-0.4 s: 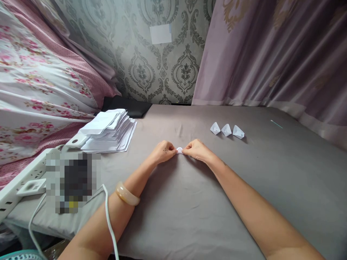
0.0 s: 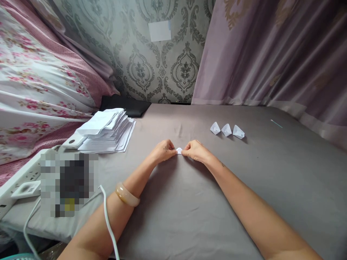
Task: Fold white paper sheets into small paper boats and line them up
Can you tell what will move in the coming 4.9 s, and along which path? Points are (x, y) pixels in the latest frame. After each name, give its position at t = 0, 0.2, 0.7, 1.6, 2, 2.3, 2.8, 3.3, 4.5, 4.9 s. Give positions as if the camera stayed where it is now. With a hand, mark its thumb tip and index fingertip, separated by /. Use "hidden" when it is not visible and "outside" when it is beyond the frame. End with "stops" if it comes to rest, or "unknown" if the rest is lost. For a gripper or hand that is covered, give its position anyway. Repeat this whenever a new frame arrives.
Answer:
left hand: (178, 152)/(174, 151) (178, 152)/(176, 153) (181, 148)/(180, 150) (179, 143)/(175, 153) (179, 146)/(174, 154) (180, 147)/(171, 155) (180, 147)/(180, 144) (177, 145)/(177, 144) (177, 150)/(178, 151) (170, 150)/(174, 149)
right hand: (182, 153)/(186, 155) (182, 153)/(183, 152) (181, 149)/(185, 148) (177, 147)/(181, 155) (179, 146)/(178, 149) (179, 147)/(181, 150) (181, 146)/(181, 141) (185, 150)/(179, 152) (181, 151)/(179, 152) (184, 151)/(184, 151)

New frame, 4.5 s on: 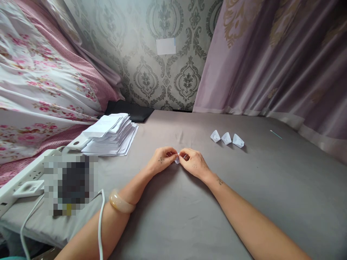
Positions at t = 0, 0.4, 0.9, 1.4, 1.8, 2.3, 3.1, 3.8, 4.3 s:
small white paper boat: (177, 159) (178, 157) (179, 156) (178, 157) (178, 159) (180, 157) (178, 159) (173, 152) (176, 158)
left hand: (178, 156)/(178, 157) (171, 156)/(174, 155) (167, 156)/(175, 156) (172, 161)/(175, 161) (174, 160)/(176, 163) (176, 157)/(174, 162) (173, 160)/(177, 161) (173, 154)/(177, 150) (173, 156)/(178, 155)
right hand: (181, 157)/(179, 158) (184, 157)/(184, 157) (191, 159)/(180, 157) (187, 160)/(184, 162) (185, 161)/(179, 160) (184, 161)/(183, 158) (185, 163)/(182, 165) (180, 154)/(178, 152) (180, 154)/(178, 157)

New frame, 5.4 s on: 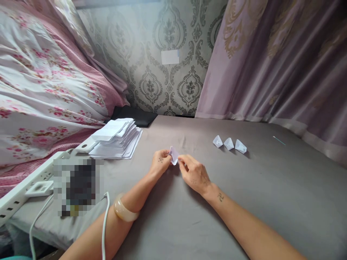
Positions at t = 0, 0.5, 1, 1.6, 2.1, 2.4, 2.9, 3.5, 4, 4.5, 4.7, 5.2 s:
small white paper boat: (173, 155) (174, 155) (174, 156) (182, 166) (263, 145) (255, 147) stops
white paper sheet: hidden hidden hidden hidden hidden hidden hidden hidden (113, 126) (114, 126) (114, 127) (106, 130)
left hand: (172, 159)/(177, 156) (174, 161)/(175, 152) (174, 160)/(176, 155) (185, 163)/(183, 163) (187, 162)/(184, 160) (187, 162)/(185, 161) (187, 162)/(184, 162) (148, 138)/(144, 150) (103, 143)/(106, 129) (106, 140)/(111, 131) (105, 142)/(111, 132) (94, 128)/(99, 119)
right hand: (182, 161)/(178, 159) (180, 165)/(179, 168) (179, 167)/(180, 168) (187, 175)/(189, 178) (268, 151)/(262, 150) (260, 151)/(254, 150) (268, 152)/(266, 146) (158, 173)/(161, 179) stops

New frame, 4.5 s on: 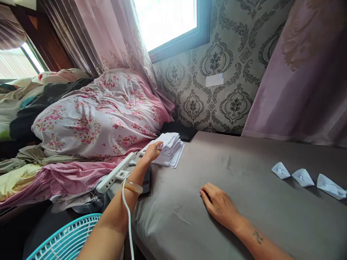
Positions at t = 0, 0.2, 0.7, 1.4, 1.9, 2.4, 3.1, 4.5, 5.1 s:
white paper sheet: (167, 139) (167, 140) (163, 142) (211, 172) (225, 173) (225, 174) (220, 181) (225, 179) (225, 180)
left hand: (160, 150)/(164, 143) (159, 150)/(164, 144) (156, 139)/(159, 133) (214, 172)/(210, 168) (210, 179)/(210, 175) (211, 169)/(211, 175) (211, 180)/(208, 178) (221, 173)/(221, 178) (222, 176)/(219, 177)
right hand: (203, 191)/(204, 198) (203, 191)/(204, 198) (204, 192)/(204, 199) (257, 169)/(253, 172) (215, 192)/(217, 177) (229, 187)/(228, 193) (230, 181)/(235, 191) (228, 178)/(224, 175) (227, 177)/(226, 173)

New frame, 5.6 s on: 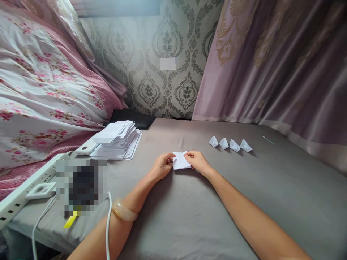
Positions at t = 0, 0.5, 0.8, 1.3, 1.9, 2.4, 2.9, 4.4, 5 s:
white paper sheet: (182, 160) (181, 155) (182, 158) (182, 161) (182, 157) (182, 157) (181, 157) (181, 157) (185, 153)
left hand: (171, 165)/(176, 158) (178, 155)/(179, 160) (180, 158)/(178, 162) (171, 167)/(179, 162) (176, 160)/(177, 163) (175, 158)/(174, 163) (175, 159)/(174, 164) (176, 159)/(174, 159) (179, 158)/(183, 156)
right hand: (184, 157)/(184, 158) (195, 146)/(190, 158) (185, 158)/(185, 159) (186, 160)/(185, 161) (190, 160)/(189, 162) (188, 157)/(191, 162) (187, 157)/(191, 162) (186, 164)/(185, 161) (192, 157)/(189, 147)

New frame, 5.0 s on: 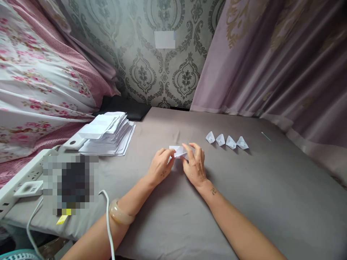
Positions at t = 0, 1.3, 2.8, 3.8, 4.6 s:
white paper sheet: (178, 152) (173, 156) (174, 155) (174, 156) (171, 158)
left hand: (172, 158)/(176, 155) (166, 164)/(168, 165) (167, 160)/(170, 160) (163, 156)/(166, 153) (168, 165)/(169, 164)
right hand: (185, 156)/(183, 146) (180, 165)/(179, 163) (180, 159)/(182, 163) (169, 175)/(171, 165) (177, 163)/(173, 162)

